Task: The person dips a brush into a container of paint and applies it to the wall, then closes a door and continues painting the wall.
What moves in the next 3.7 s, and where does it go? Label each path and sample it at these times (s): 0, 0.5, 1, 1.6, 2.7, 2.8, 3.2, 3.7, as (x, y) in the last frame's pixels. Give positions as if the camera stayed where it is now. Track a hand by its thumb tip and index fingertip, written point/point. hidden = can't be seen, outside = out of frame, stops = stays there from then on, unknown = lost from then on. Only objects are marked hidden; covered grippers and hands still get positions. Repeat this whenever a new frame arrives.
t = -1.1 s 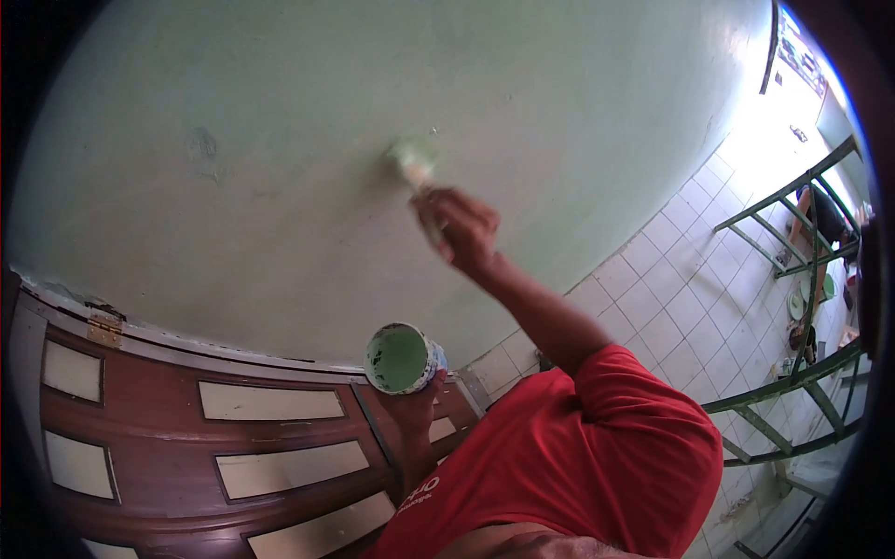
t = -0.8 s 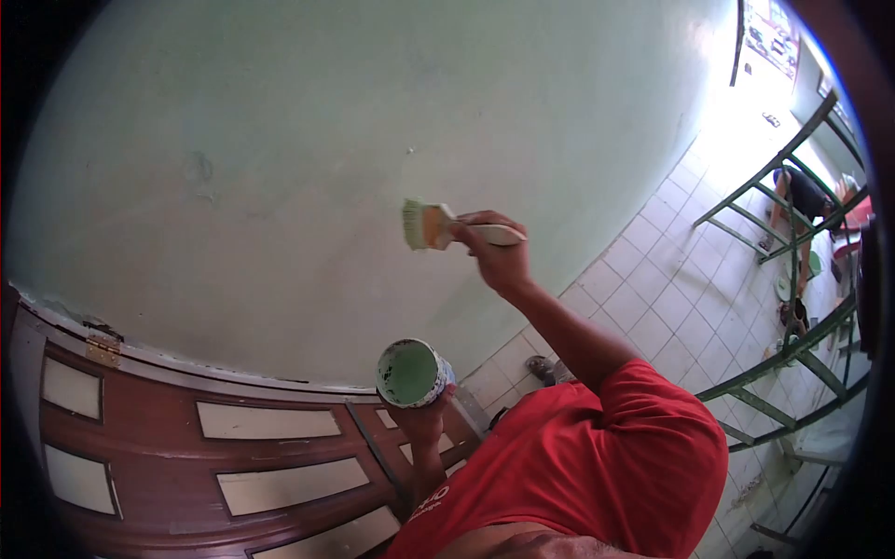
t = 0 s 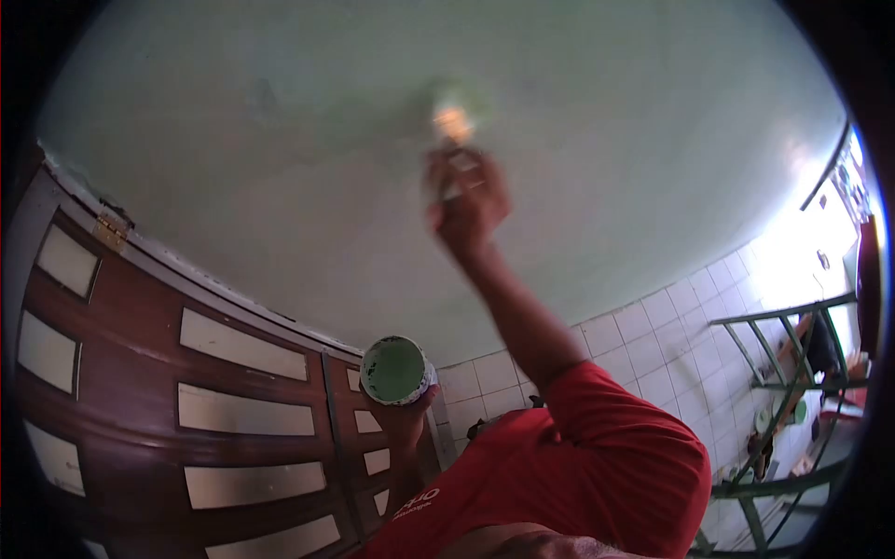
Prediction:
paintbrush with pale handle: (454, 137) (488, 159) (245, 259) (340, 214) (385, 249) (325, 280) (452, 238) (457, 368)
round container of green paint: (396, 370) (377, 392) (352, 381) (339, 393) (335, 386) (337, 384) (347, 388) (418, 369)
left hand: (436, 389)/(379, 364) (412, 411)/(358, 388) (383, 405)/(331, 372) (368, 411)/(323, 384) (367, 404)/(322, 376) (368, 405)/(325, 376) (376, 409)/(331, 379) (435, 395)/(399, 344)
right hand: (429, 187)/(437, 160) (497, 170)/(496, 167) (261, 271)/(249, 265) (349, 245)/(332, 230) (380, 268)/(388, 260) (328, 297)/(331, 285) (451, 247)/(458, 242) (468, 387)/(483, 371)

